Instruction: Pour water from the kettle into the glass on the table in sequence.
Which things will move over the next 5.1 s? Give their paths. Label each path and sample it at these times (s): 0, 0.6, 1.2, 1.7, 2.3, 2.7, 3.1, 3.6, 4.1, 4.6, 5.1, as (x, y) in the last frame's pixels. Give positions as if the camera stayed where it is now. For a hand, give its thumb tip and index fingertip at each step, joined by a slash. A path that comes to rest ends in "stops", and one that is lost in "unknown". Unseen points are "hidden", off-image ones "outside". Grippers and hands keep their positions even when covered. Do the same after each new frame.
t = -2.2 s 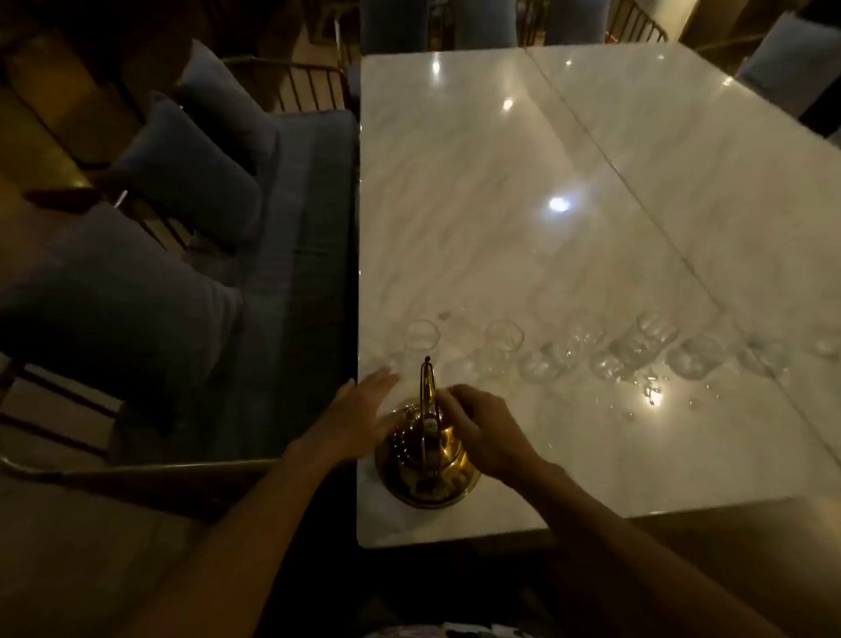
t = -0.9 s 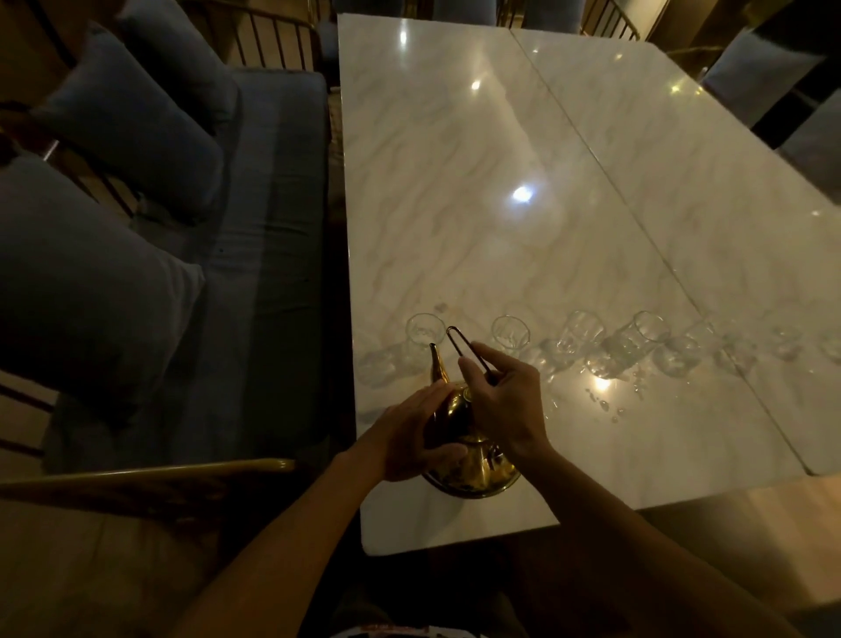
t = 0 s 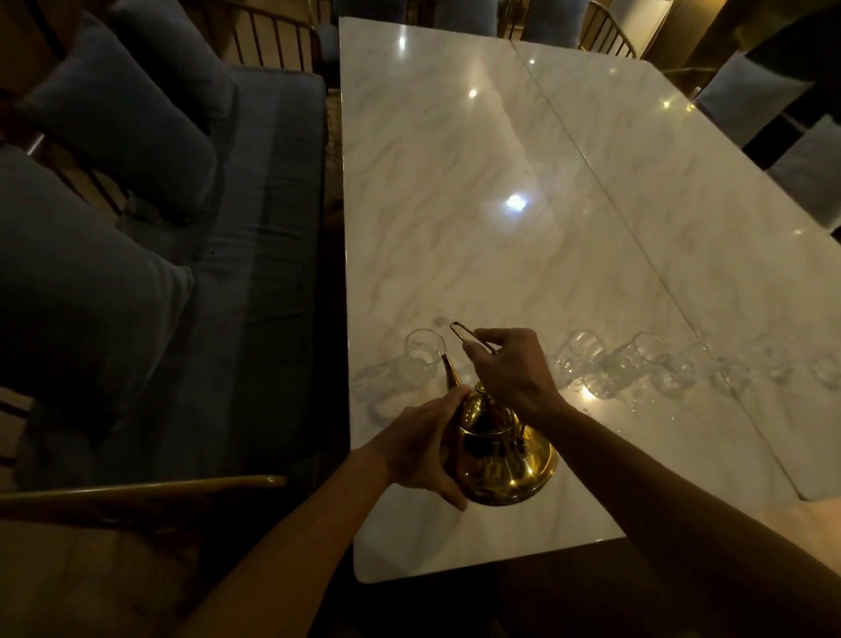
golden kettle: (497, 445) (502, 441) (501, 444) (500, 443) (502, 445) (510, 441) (554, 448) (597, 452) (599, 446) (601, 445) (610, 449)
left hand: (472, 502)/(481, 390) (477, 498)/(474, 386) (477, 501)/(472, 386) (473, 499)/(472, 387) (472, 501)/(474, 387) (485, 497)/(486, 373) (517, 508)/(533, 378) (552, 506)/(558, 389) (557, 499)/(564, 384) (557, 497)/(570, 377) (560, 499)/(568, 376)
right hand: (469, 339)/(477, 327) (470, 338)/(480, 325) (467, 339)/(476, 327) (466, 339)/(475, 326) (469, 339)/(480, 326) (498, 340)/(505, 319) (550, 350)/(560, 325) (573, 341)/(578, 322) stops

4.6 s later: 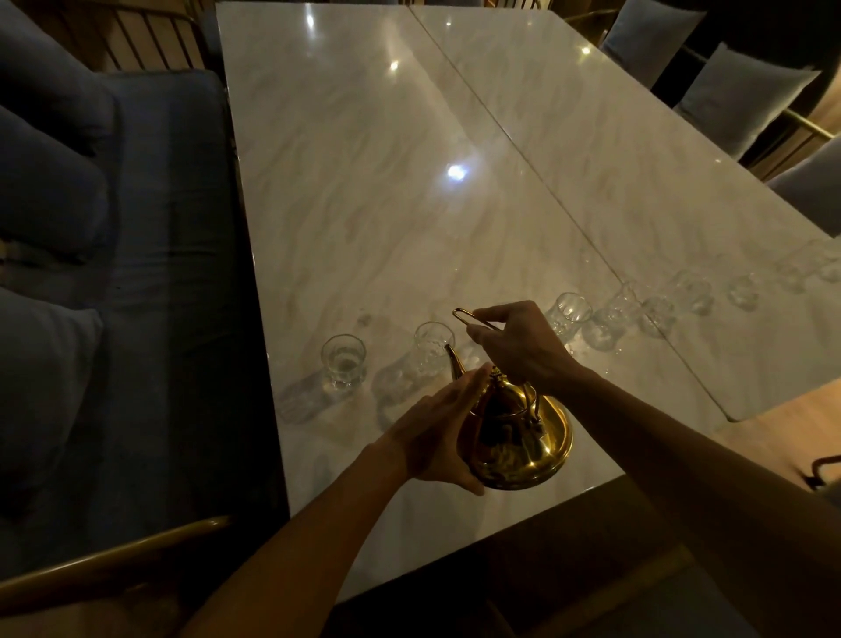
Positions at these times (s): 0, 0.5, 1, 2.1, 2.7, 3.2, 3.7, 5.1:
golden kettle: (510, 429) (519, 432) (522, 433) (530, 427) (628, 402) (626, 399) (613, 384) (616, 383)
left hand: (487, 484)/(483, 361) (490, 485)/(481, 360) (494, 487)/(486, 361) (501, 480)/(506, 361) (627, 431)/(581, 339) (622, 428)/(588, 347) (603, 412)/(574, 339) (606, 410)/(594, 340)
right hand: (472, 323)/(473, 309) (476, 324)/(479, 309) (480, 325)/(482, 311) (515, 324)/(517, 303) (607, 300)/(604, 277) (593, 301)/(587, 284) (569, 290)/(563, 278) (563, 292)/(558, 284)

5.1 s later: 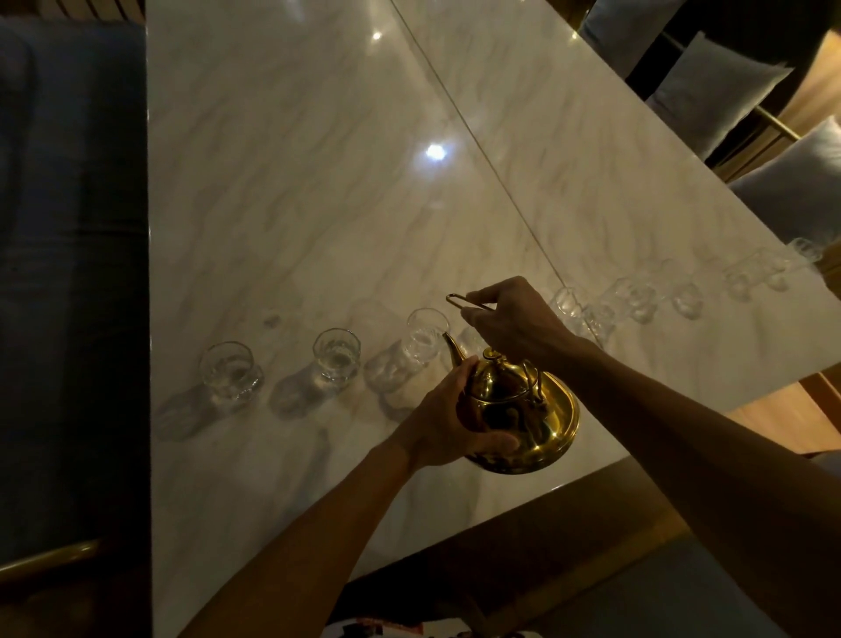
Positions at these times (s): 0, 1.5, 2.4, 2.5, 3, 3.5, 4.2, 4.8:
golden kettle: (515, 412) (542, 415) (608, 383) (610, 381) (614, 380) (627, 379) (638, 385) (643, 387)
left hand: (506, 439)/(497, 361) (540, 445)/(525, 353) (600, 407)/(588, 345) (601, 405)/(586, 345) (608, 403)/(588, 345) (626, 402)/(601, 340) (633, 407)/(611, 344) (636, 409)/(617, 346)
right hand: (464, 307)/(465, 295) (536, 301)/(539, 277) (574, 285)/(564, 272) (569, 287)/(561, 273) (571, 289)/(562, 276) (580, 287)/(569, 276) (591, 295)/(578, 284) (595, 298)/(580, 287)

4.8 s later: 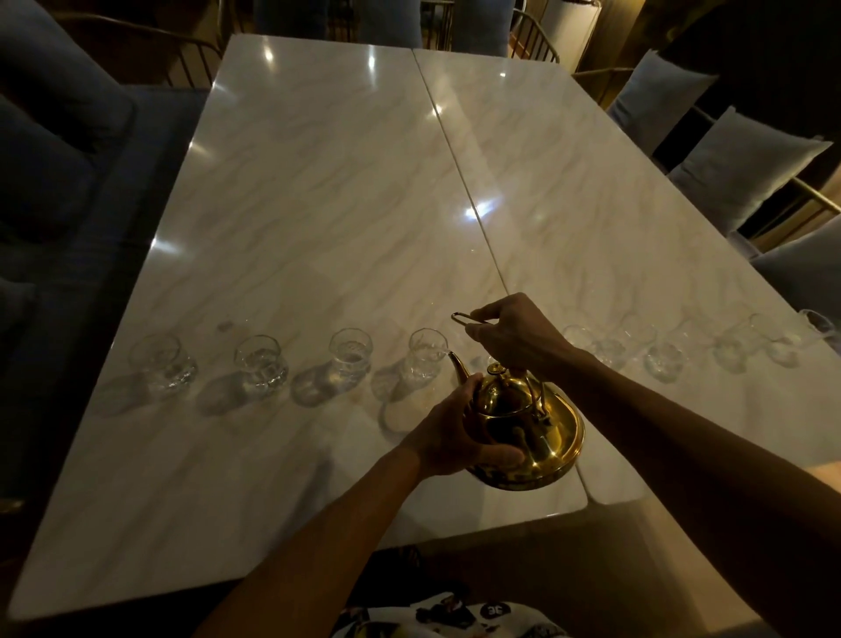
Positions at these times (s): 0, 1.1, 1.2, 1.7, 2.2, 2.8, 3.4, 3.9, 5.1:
golden kettle: (519, 425) (508, 410) (511, 405) (574, 426) (620, 416) (625, 404) (624, 404) (622, 404) (630, 406)
left hand: (512, 449)/(507, 382) (513, 441)/(502, 367) (516, 436)/(506, 357) (567, 452)/(566, 374) (621, 437)/(603, 380) (630, 424)/(608, 367) (627, 426)/(598, 367) stops
right hand: (469, 325)/(468, 316) (497, 308)/(503, 288) (509, 303)/(516, 283) (574, 313)/(580, 295) (579, 317)/(575, 305) (570, 317)/(562, 310) (566, 315)/(560, 312) (565, 314)/(558, 314) (571, 316)/(565, 319)

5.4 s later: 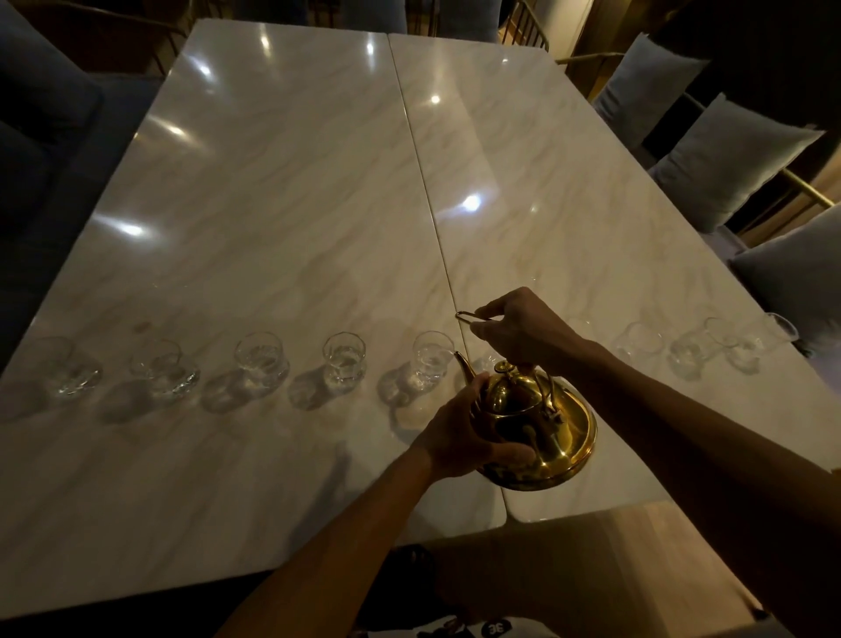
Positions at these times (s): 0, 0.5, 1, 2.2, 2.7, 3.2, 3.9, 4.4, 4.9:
golden kettle: (528, 425) (552, 425) (618, 434) (609, 416) (608, 416) (607, 422) (603, 424) stops
left hand: (530, 447)/(514, 382) (564, 455)/(540, 376) (621, 457)/(606, 390) (611, 434)/(596, 380) (609, 433)/(592, 379) (587, 440)/(585, 382) (591, 442)/(586, 381) (583, 449)/(585, 391) (597, 455)/(596, 383)
right hand: (474, 321)/(473, 317) (528, 323)/(526, 305) (584, 325)/(582, 312) (564, 317)/(559, 319) (562, 316)/(557, 320) (559, 319)/(556, 325) (557, 319)/(557, 331) (559, 319)/(557, 325) (604, 324)/(605, 309)

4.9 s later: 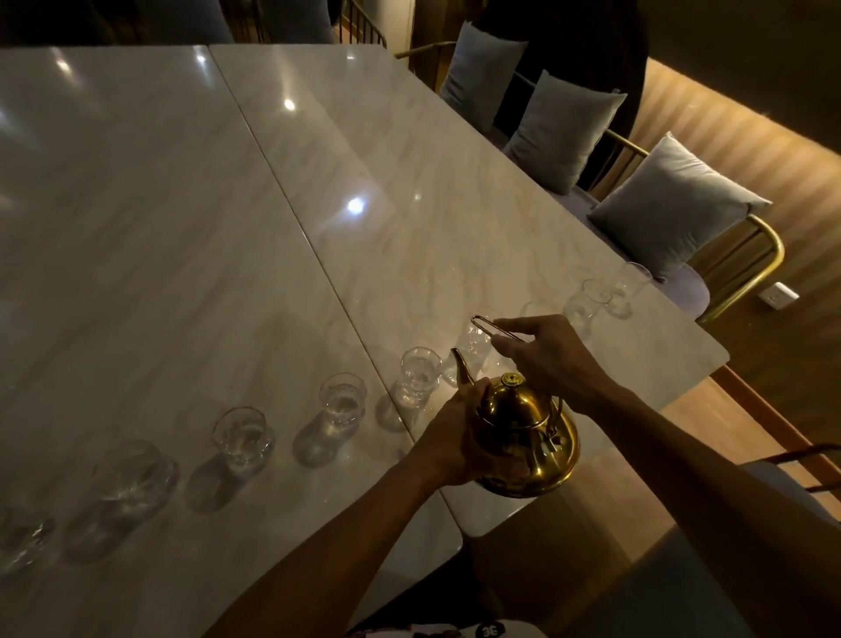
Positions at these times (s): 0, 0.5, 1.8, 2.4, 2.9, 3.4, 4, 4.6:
golden kettle: (522, 434) (577, 386) (602, 352) (607, 347) (611, 343) (609, 342) (615, 358) (627, 371)
left hand: (523, 461)/(505, 386) (579, 411)/(554, 355) (612, 366)/(568, 330) (612, 359)/(568, 324) (614, 355)/(572, 322) (598, 362)/(569, 324) (626, 380)/(587, 330) (636, 381)/(595, 337)
right hand: (495, 334)/(493, 316) (533, 300)/(526, 288) (532, 295)/(531, 304) (531, 290)/(532, 300) (531, 289)/(537, 297) (532, 286)/(541, 296) (562, 288)/(549, 281) (604, 289)/(593, 274)

